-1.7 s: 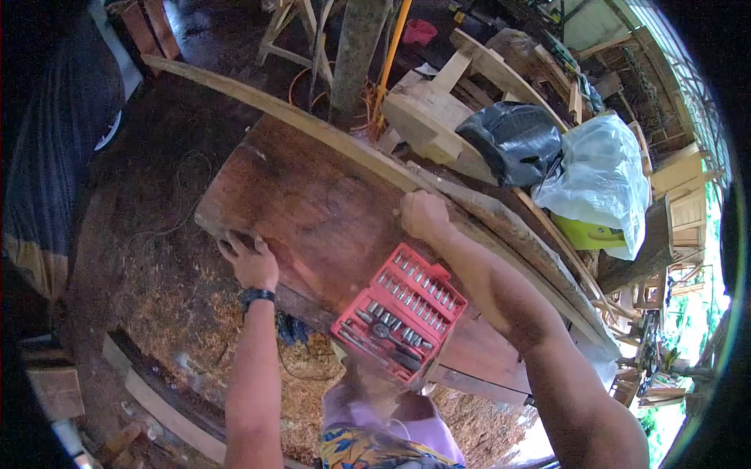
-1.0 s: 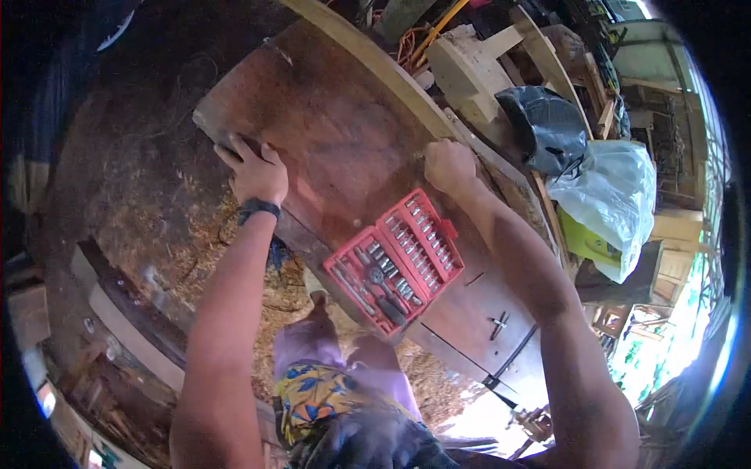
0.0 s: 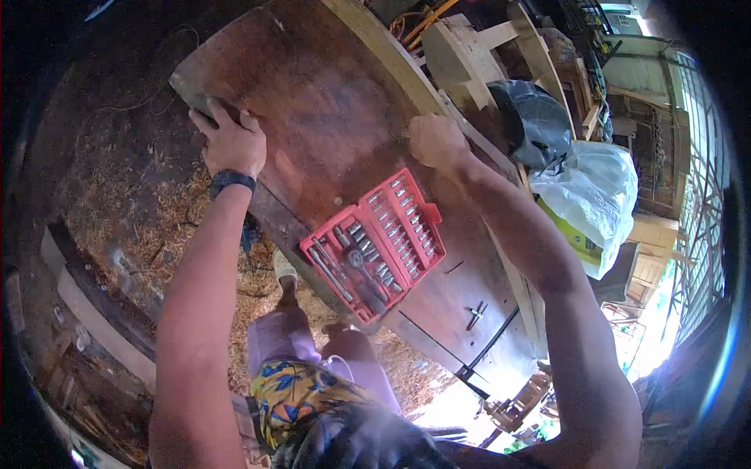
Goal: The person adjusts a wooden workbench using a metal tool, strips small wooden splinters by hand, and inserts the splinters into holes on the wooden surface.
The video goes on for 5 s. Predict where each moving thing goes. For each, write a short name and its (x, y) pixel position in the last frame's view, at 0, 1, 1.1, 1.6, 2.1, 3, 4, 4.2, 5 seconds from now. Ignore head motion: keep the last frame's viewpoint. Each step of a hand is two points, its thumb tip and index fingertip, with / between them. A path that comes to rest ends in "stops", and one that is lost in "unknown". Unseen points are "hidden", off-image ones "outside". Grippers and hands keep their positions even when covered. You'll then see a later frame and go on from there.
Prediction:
blue electric blower: (249, 232) (249, 232) (249, 232) (249, 232) (249, 232) (249, 232) (249, 232) (249, 232) (239, 218)
left hand: (243, 113)/(207, 101) (243, 112)/(207, 101) (244, 111)/(208, 100) (241, 110)/(206, 100) (242, 111)/(207, 101) (241, 112)/(206, 99) (245, 114)/(209, 103) (178, 180)/(176, 167) (253, 229)/(252, 232)
right hand: (415, 138)/(424, 142) (426, 131)/(426, 135) (426, 129)/(429, 133) (419, 138)/(423, 139) (422, 141)/(427, 139) (417, 143)/(424, 137) (411, 133)/(417, 124) (422, 135)/(426, 132) (434, 135)/(438, 126)

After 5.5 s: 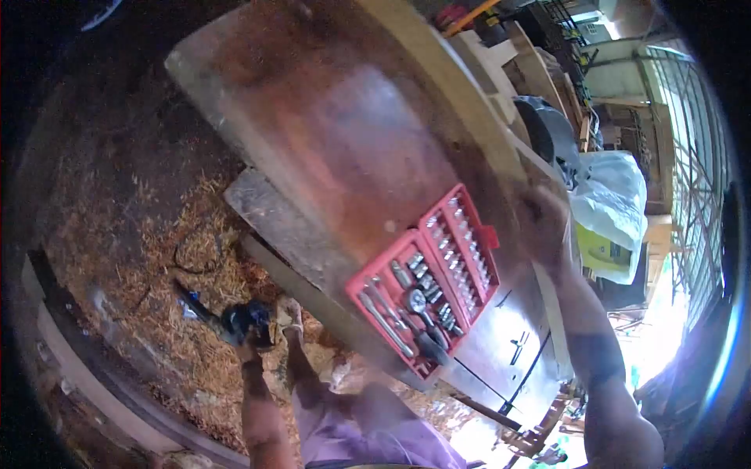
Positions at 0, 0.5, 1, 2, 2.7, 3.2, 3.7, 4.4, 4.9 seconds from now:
blue electric blower: (238, 321) (266, 409) hidden (630, 215) (631, 208) (113, 345) (143, 355) (138, 318) (104, 213)
left hand: (248, 325)/(246, 320) (207, 379)/(226, 370) (628, 392)/(596, 424) (466, 192)/(455, 171) (383, 234)/(357, 178) (137, 336)/(125, 340) (168, 366)/(146, 347) (162, 342)/(133, 314) (112, 233)/(111, 247)
right hand: (522, 201)/(521, 196) (554, 398)/(553, 399) (499, 454)/(497, 451) outside (540, 375)/(538, 367) (483, 151)/(480, 158) (466, 136)/(468, 145) (481, 152)/(476, 154) (482, 165)/(478, 165)

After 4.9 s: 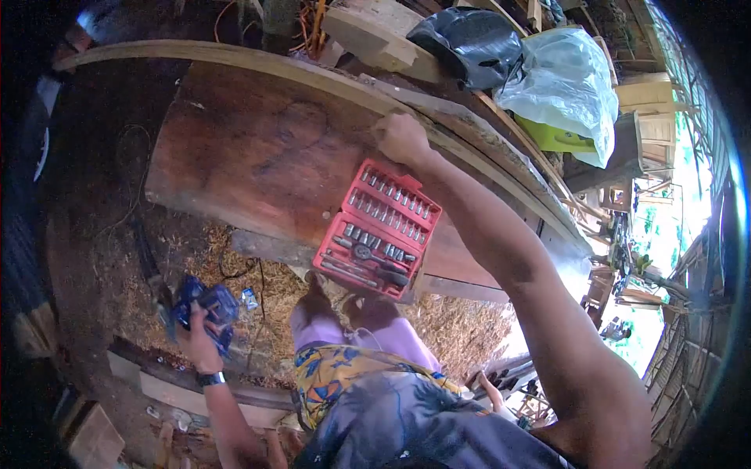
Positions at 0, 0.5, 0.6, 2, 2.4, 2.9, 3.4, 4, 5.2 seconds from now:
blue electric blower: (194, 305) (192, 207) (192, 206) (221, 191) (223, 200) (204, 195) (189, 191) stops
metal T-handle socket wrench: (500, 246) (500, 246) (500, 246) (500, 246) (497, 245) (475, 213) (367, 120) (368, 138) (364, 134)
left hand: (194, 304)/(194, 308) (224, 200)/(207, 207) (225, 195)/(208, 204) (235, 158)/(221, 176) (238, 161)/(221, 178) (242, 163)/(220, 173) (238, 166)/(209, 174) stops
right hand: (379, 135)/(379, 133) (367, 122)/(370, 121) (366, 123)/(370, 121) (505, 234)/(509, 229) (501, 242)/(501, 239) (476, 210)/(465, 209) (363, 117)/(371, 118) (351, 127)/(358, 131) (356, 117)/(357, 120)

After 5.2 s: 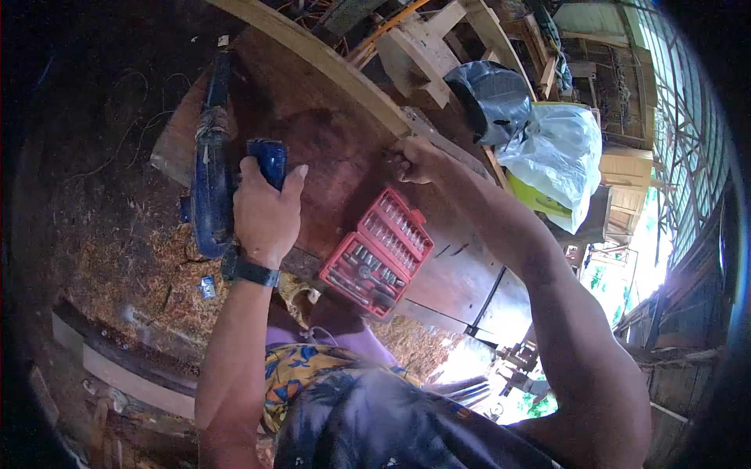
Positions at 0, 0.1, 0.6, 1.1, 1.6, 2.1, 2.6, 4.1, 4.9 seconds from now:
blue electric blower: (227, 176) (226, 174) (226, 175) (226, 175) (226, 176) (225, 176) (225, 176) (224, 184) (254, 181)
metal T-handle socket wrench: (398, 165) (397, 164) (391, 163) (397, 162) (402, 162) (392, 162) (391, 161) (390, 157) (460, 279)
left hand: (301, 167)/(258, 165) (301, 167)/(258, 165) (301, 169)/(260, 167) (301, 167)/(261, 167) (301, 167)/(257, 166) (301, 168)/(260, 168) (300, 167)/(259, 167) (300, 168)/(260, 168) (330, 192)/(294, 187)
right hand: (391, 146)/(393, 149) (390, 145)/(391, 147) (388, 144)/(391, 144) (389, 161)/(393, 165) (397, 143)/(394, 146) (393, 144)/(394, 143) (395, 140)/(394, 139) (392, 157)/(395, 158) (457, 276)/(457, 282)

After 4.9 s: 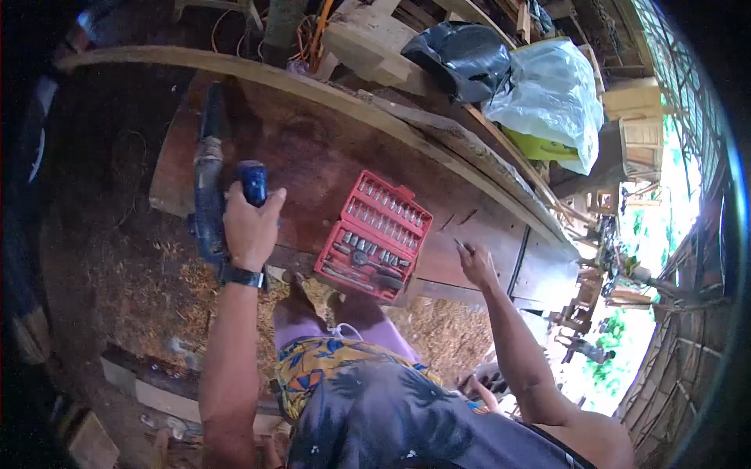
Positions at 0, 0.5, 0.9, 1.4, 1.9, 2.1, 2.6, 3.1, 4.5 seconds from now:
blue electric blower: (221, 197) (307, 211) (387, 264) (326, 241) (288, 188) (259, 183) (262, 190) stops
metal T-handle socket wrench: (461, 246) (482, 297) (494, 305) (499, 304) (505, 306) (511, 281) (515, 226) (517, 232) (511, 228)
left hand: (281, 189)/(253, 193) (325, 192)/(330, 210) (400, 258)/(391, 279) (343, 223)/(324, 238) (297, 152)/(284, 168) (267, 162)/(236, 162) (444, 214)/(443, 192) (472, 192)/(463, 175) (481, 191)/(469, 175)
right hand: (459, 244)/(463, 251) (482, 296)/(481, 296) (494, 306)/(493, 307) (500, 306)/(498, 306) (504, 306)/(503, 303) (514, 283)/(515, 280) (517, 230)/(515, 226) (516, 229)/(508, 215) (512, 232)/(511, 226)

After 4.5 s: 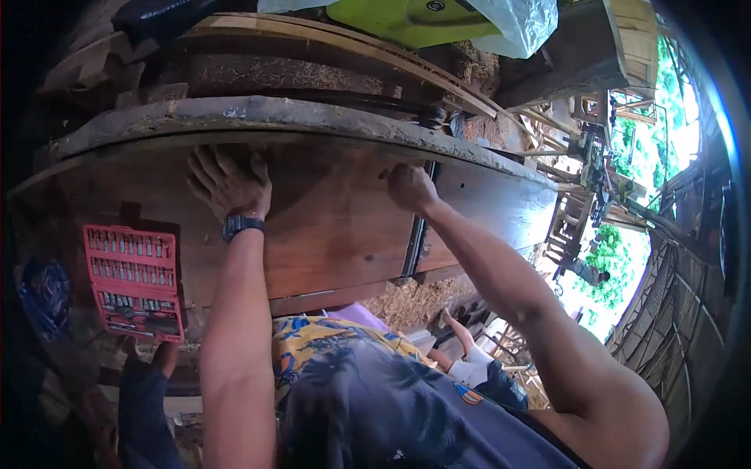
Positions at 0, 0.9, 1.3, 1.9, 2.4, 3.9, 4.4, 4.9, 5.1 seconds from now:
metal T-handle socket wrench: (390, 176) (388, 188) (385, 185) (380, 180) (387, 176) (394, 183) (386, 175) (379, 194) (371, 180)
right hand: (391, 182)/(392, 172) (388, 196)/(381, 174) (382, 191)/(379, 175) (369, 189)/(365, 178) (390, 183)/(390, 177) (396, 184)/(400, 186) (393, 186)/(385, 176) (381, 200)/(378, 188) (372, 184)/(374, 179)

